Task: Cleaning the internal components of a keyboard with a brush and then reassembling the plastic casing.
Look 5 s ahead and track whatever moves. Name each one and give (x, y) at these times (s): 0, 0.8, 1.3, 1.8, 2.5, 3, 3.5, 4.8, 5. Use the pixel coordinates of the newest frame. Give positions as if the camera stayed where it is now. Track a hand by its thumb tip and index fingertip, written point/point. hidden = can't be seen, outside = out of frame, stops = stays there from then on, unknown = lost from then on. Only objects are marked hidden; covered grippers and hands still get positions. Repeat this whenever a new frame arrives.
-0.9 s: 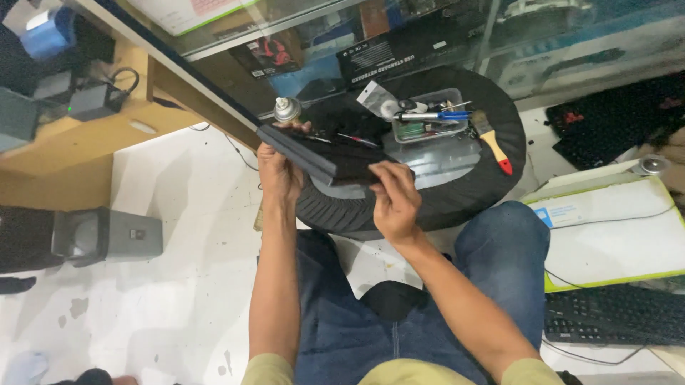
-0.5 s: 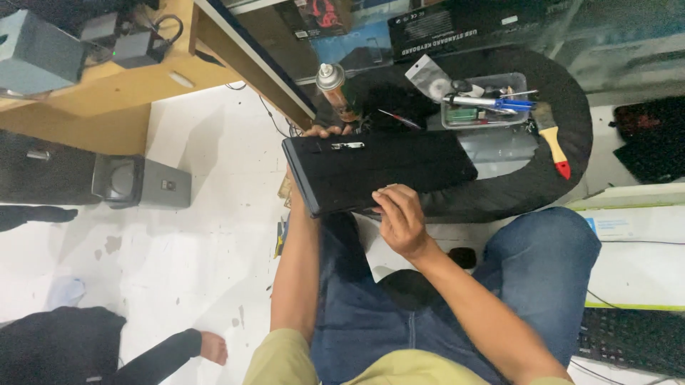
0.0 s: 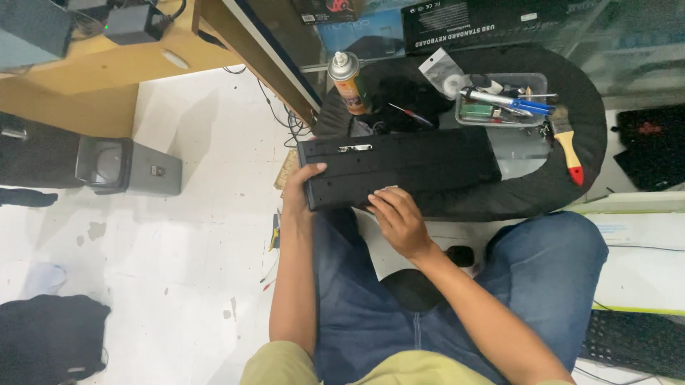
black keyboard: (398, 166) (407, 166) (412, 166) (420, 171) (436, 168) (434, 168) (434, 169) (437, 166) (430, 119)
left hand: (325, 162)/(318, 141) (327, 169)/(313, 160) (333, 180)/(315, 165) (337, 180)/(323, 174) (350, 184)/(337, 165) (347, 184)/(334, 164) (350, 193)/(339, 168) (340, 196)/(338, 166) (323, 160)/(307, 127)
right hand: (369, 206)/(368, 197) (485, 159)/(508, 145) (500, 164)/(525, 152) (504, 167)/(532, 159) (524, 171)/(546, 162) (521, 172)/(542, 163) (524, 174)/(542, 162) (544, 166)/(555, 154) (561, 115)/(577, 99)

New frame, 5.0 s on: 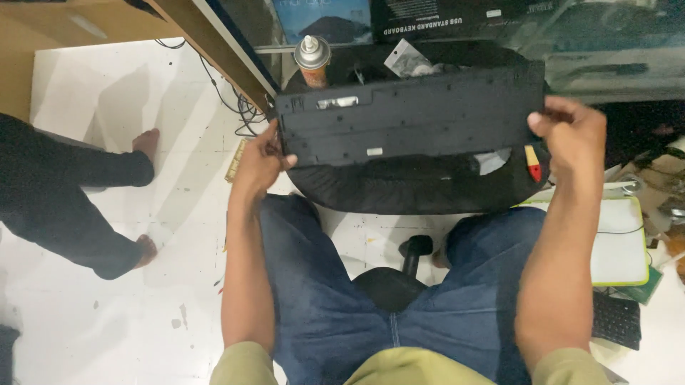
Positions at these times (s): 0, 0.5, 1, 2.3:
black keyboard: (410, 115) (439, 28) (460, 150) (371, 276)
left hand: (294, 159)/(273, 120) (242, 67)/(247, 36) (266, 172)/(233, 150) (285, 342)/(261, 322)
right hand: (533, 117)/(547, 100) (621, 26)/(647, 2) (616, 161)/(651, 140) (446, 264)/(460, 250)

